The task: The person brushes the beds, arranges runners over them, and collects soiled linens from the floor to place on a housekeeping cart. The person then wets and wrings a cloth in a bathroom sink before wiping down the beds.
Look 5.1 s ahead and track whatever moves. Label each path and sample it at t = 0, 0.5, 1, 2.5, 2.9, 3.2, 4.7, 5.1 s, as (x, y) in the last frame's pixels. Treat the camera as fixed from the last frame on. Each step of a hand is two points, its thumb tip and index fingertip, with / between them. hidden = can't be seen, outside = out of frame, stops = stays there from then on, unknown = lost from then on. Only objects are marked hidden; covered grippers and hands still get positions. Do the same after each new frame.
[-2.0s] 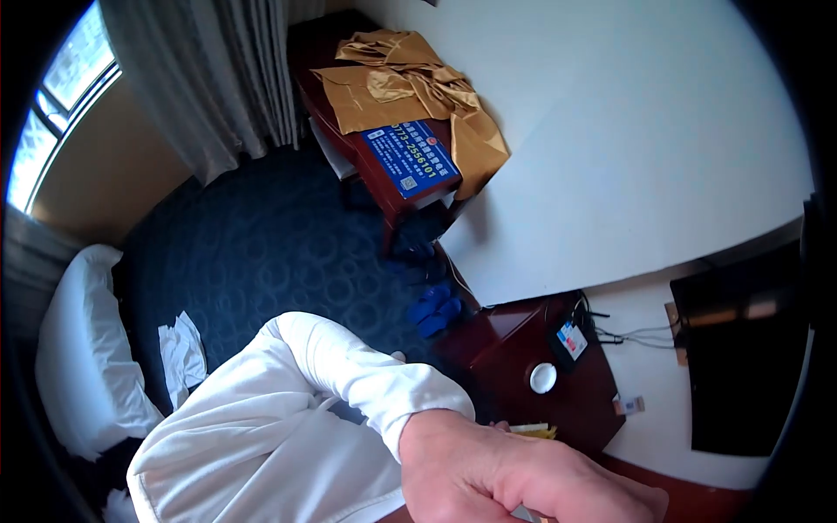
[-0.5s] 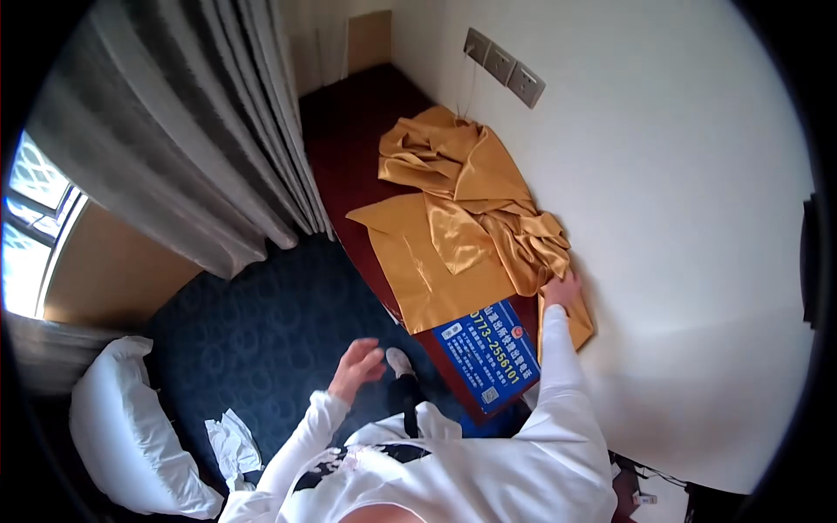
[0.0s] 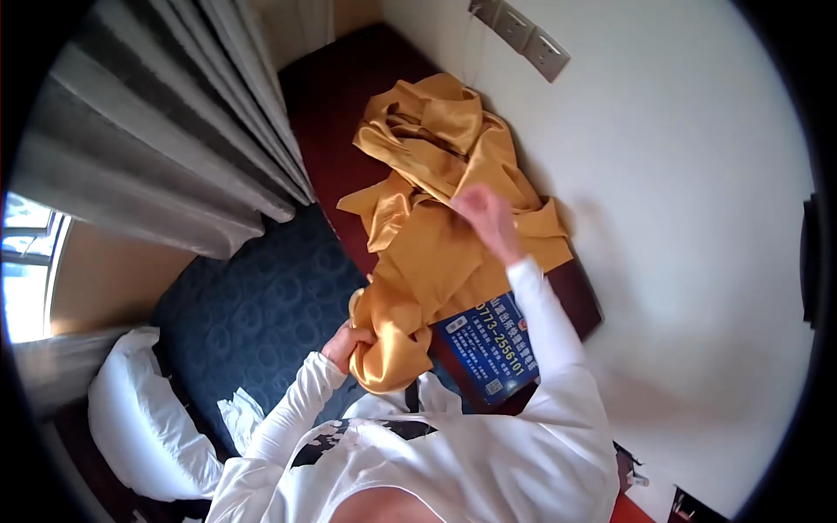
gold satin bed runner: (399, 307) (223, 360) outside (137, 447) stops
gold satin bed runner: (425, 150) (438, 213) (398, 254) outside outside outside outside outside
left hand: (378, 338)/(390, 312) (189, 469)/(181, 450) outside outside outside outside outside outside
right hand: (453, 211)/(461, 195) (458, 234)/(493, 196) (409, 276)/(417, 273) outside outside outside outside outside

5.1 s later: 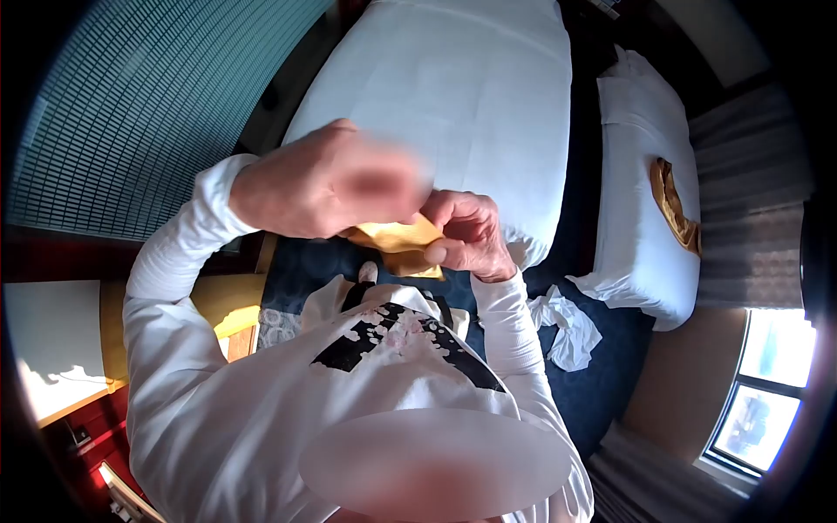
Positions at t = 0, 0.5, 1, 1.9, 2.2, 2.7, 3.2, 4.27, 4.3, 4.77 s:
gold satin bed runner: (399, 243) (317, 233) (426, 146) (461, 99) (497, 119) (535, 159) (529, 152) stops
right hand: (429, 254)/(437, 242) (492, 302)/(489, 298) (641, 189)/(640, 188) (557, 150)/(567, 147) (544, 210)/(537, 218) (555, 212)/(550, 213) (586, 246)/(585, 252) (320, 104)/(317, 96) (313, 101)/(310, 95) (335, 140)/(338, 144)

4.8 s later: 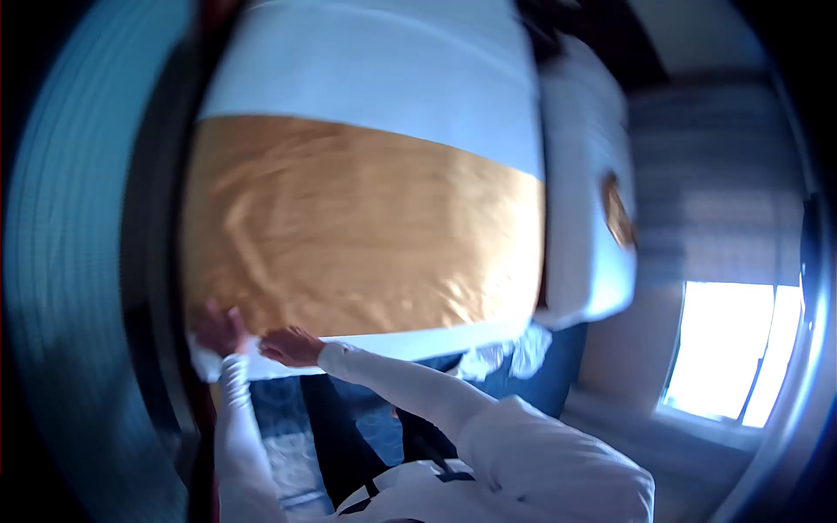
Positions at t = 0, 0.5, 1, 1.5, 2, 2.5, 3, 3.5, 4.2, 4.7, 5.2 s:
gold satin bed runner: (617, 213) (617, 213) (617, 213) (617, 213) (617, 213) (617, 213) (614, 225) (621, 225) (607, 226) (620, 247) (628, 319)
left hand: (229, 312)/(206, 303) (550, 422)/(537, 395) (579, 407)/(570, 398) (632, 348)/(628, 343) (699, 358)/(702, 353) (663, 271)/(662, 268) (621, 224)/(620, 220) (633, 228)/(630, 225) (614, 219)/(614, 214) (608, 260)/(604, 255) (610, 339)/(605, 337)
right hand: (268, 354)/(271, 350) (524, 445)/(521, 448) (515, 466)/(511, 466) (567, 433)/(562, 432) (602, 408)/(601, 407) (644, 318)/(642, 316) (634, 312)/(629, 314) (630, 229)/(632, 223) (626, 225)/(627, 224) (649, 274)/(650, 272) (676, 313)/(675, 311)

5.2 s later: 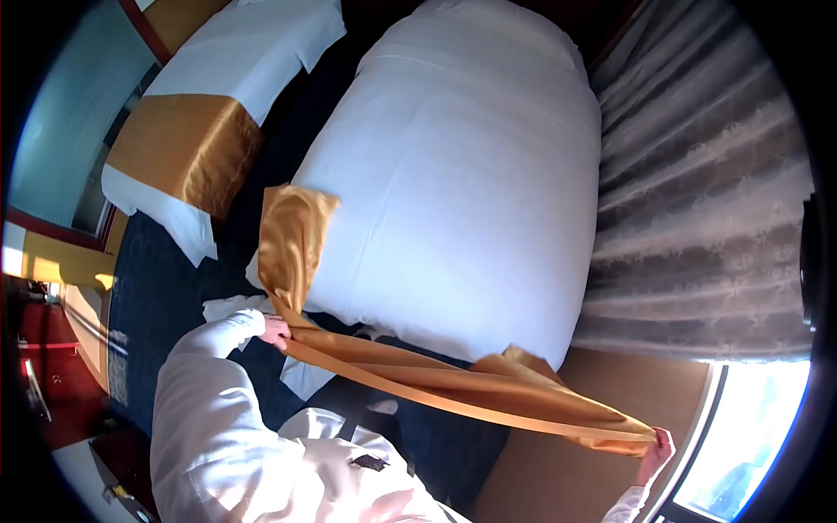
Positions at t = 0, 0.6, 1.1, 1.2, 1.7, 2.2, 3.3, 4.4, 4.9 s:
gold satin bed runner: (425, 379) (353, 304) (450, 204) (464, 219) (474, 259) (495, 293) (409, 213) stops
left hand: (283, 347)/(282, 340) (183, 193)/(171, 196) (337, 92)/(343, 74) (362, 108)/(370, 92) (558, 229)/(562, 222) (592, 258)/(589, 252) (303, 240)/(307, 244) (269, 231)/(259, 234) (250, 264)/(246, 259)
right hand: (651, 438)/(651, 431) (642, 326)/(642, 320) (607, 235)/(623, 222) (601, 259)/(612, 253) (565, 338)/(554, 343) (569, 367)/(565, 368) (399, 216)/(402, 201) (306, 125)/(304, 113) (294, 156)/(294, 148)

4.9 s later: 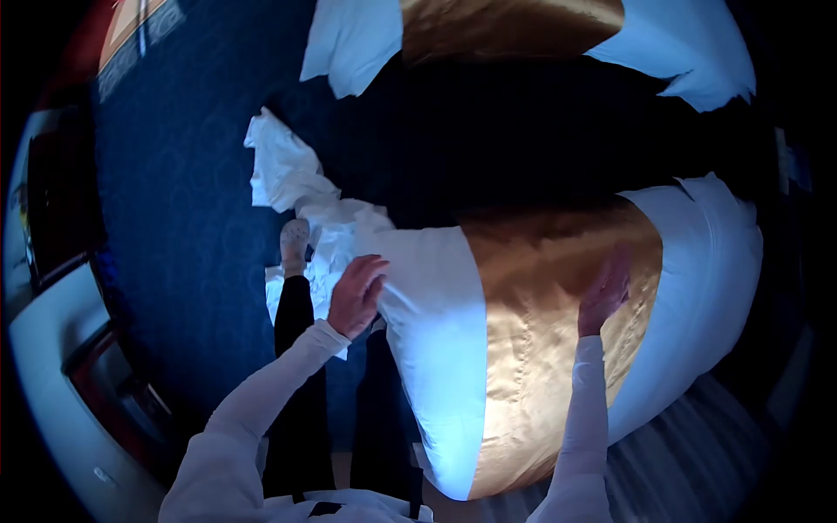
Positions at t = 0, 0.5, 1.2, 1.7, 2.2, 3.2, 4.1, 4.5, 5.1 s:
crumpled white linen: (314, 209) (314, 209) (314, 209) (314, 209) (314, 209) (319, 224) (237, 342) (247, 378) (258, 360)
left hand: (385, 280)/(388, 264) (468, 160)/(469, 155) (518, 143)/(519, 142) (464, 177)/(469, 176) (463, 183)/(463, 182) (210, 280)/(209, 276) (264, 320)/(267, 317) (367, 371)/(369, 368) (370, 360)/(374, 359)
right hand: (602, 262)/(610, 245) (588, 253)/(599, 241) (575, 259)/(600, 244) (575, 264)/(599, 250) (585, 272)/(605, 260) (335, 236)/(367, 250) (191, 393)/(188, 379) (218, 407)/(218, 403) (227, 417)/(227, 413)

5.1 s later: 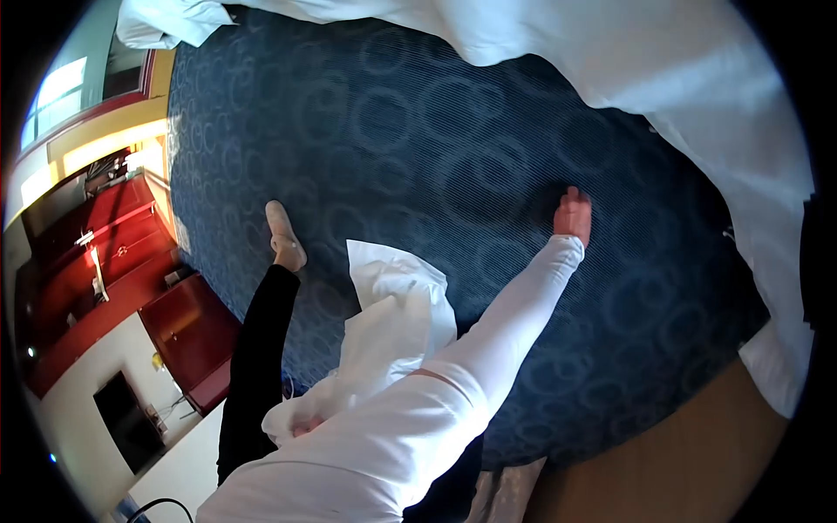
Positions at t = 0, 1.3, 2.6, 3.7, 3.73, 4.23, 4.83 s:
crumpled white linen: (382, 333) (166, 338) (95, 222) (104, 211) (104, 209) (98, 182) (101, 178)
left hand: (576, 210)/(579, 201) (76, 310)/(79, 308) (94, 296)/(95, 295) unknown
right hand: (303, 444)/(308, 436) (104, 339)/(117, 325) (57, 247)/(62, 249) (86, 218)/(86, 209) (87, 217)/(86, 207) (82, 193)/(79, 186) (87, 182)/(86, 181)

